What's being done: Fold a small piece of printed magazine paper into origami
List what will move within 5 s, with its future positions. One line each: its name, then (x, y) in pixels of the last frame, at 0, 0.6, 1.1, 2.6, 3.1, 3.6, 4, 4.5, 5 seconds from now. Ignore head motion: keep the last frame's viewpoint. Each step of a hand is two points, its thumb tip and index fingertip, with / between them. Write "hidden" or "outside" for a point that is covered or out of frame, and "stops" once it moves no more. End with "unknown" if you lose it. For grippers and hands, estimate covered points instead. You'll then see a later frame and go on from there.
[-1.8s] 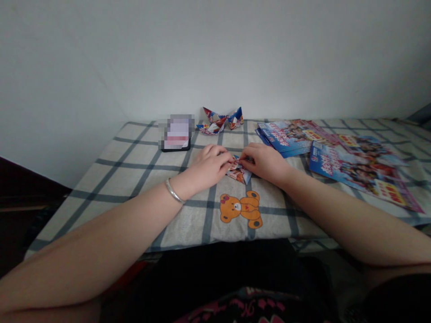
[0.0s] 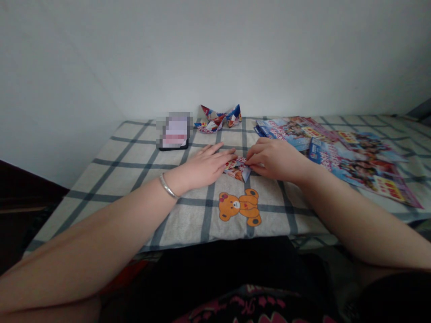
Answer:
small folded piece of printed magazine paper: (238, 168) (237, 169) (239, 168) (235, 169) (235, 166) (239, 154) (240, 161) (234, 164) (235, 166)
left hand: (225, 165)/(235, 156) (231, 163)/(234, 159) (228, 166)/(235, 156) (228, 164)/(230, 157) (227, 158)/(236, 152) (229, 154)/(233, 153) (229, 160)/(231, 161) (228, 165)/(228, 165) (228, 170)/(227, 170)
right hand: (252, 165)/(246, 169) (243, 171)/(235, 172) (257, 163)/(253, 168) (244, 163)/(241, 161) (242, 160)/(241, 157) (244, 154)/(245, 155) (249, 162)/(241, 159) (249, 166)/(241, 167) (244, 170)/(239, 168)

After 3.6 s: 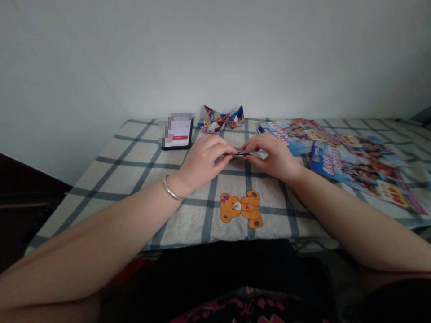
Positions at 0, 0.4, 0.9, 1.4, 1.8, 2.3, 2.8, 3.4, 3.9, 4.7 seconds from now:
small folded piece of printed magazine paper: (240, 155) (242, 161) (236, 165) (236, 167) (237, 165) (237, 162) (236, 163) (236, 163) (237, 164) (239, 162)
left hand: (230, 155)/(235, 154) (231, 160)/(232, 162) (229, 166)/(230, 166) (230, 171)/(228, 171) (231, 169)/(227, 171) (229, 165)/(227, 163) (229, 166)/(230, 162) (225, 165)/(230, 162) (227, 166)/(233, 165) (229, 172)/(238, 169)
right hand: (246, 155)/(247, 156) (251, 163)/(243, 159) (251, 167)/(243, 168) (245, 171)/(240, 169) (246, 168)/(245, 171) (245, 163)/(244, 163) (244, 162)/(244, 162) (244, 162)/(246, 163) (244, 162)/(241, 160) (245, 161)/(242, 160)

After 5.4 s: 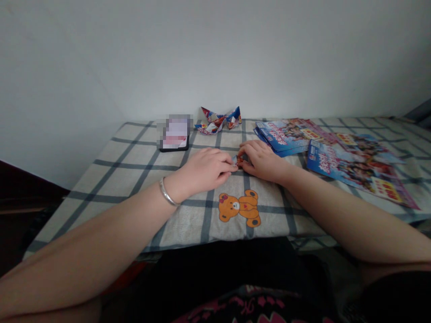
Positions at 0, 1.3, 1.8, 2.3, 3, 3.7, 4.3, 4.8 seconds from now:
small folded piece of printed magazine paper: (236, 162) (233, 165) (233, 165) (233, 161) (232, 156) (229, 157) (232, 158) (235, 162)
left hand: (229, 173)/(235, 171) (220, 182)/(223, 176) (222, 169)/(221, 171) (222, 162)/(221, 163) (223, 152)/(224, 151) (229, 156)/(227, 142) (228, 156)/(230, 140) (228, 162)/(234, 155)
right hand: (241, 163)/(239, 158) (243, 168)/(235, 164) (242, 167)/(235, 167) (245, 163)/(236, 163) (241, 161)/(231, 159) (234, 163)/(228, 157) (237, 159)/(230, 153) (240, 158)/(234, 160)

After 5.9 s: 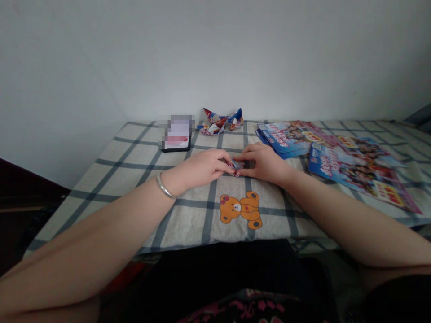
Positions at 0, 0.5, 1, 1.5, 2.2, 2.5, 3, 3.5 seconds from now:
small folded piece of printed magazine paper: (236, 167) (233, 168) (232, 167) (232, 166) (234, 165) (238, 158) (236, 158) (235, 153)
left hand: (224, 170)/(234, 174) (226, 170)/(229, 172) (226, 170)/(221, 172) (227, 165)/(228, 157) (233, 156)/(232, 157) (236, 157)/(234, 160) (233, 157)/(234, 160) (229, 155)/(229, 157)
right hand: (236, 173)/(233, 161) (235, 173)/(236, 167) (235, 174)/(246, 170) (234, 172)/(236, 159) (236, 161)/(239, 161) (238, 158)/(239, 160) (240, 159)/(241, 163) (242, 156)/(243, 160)

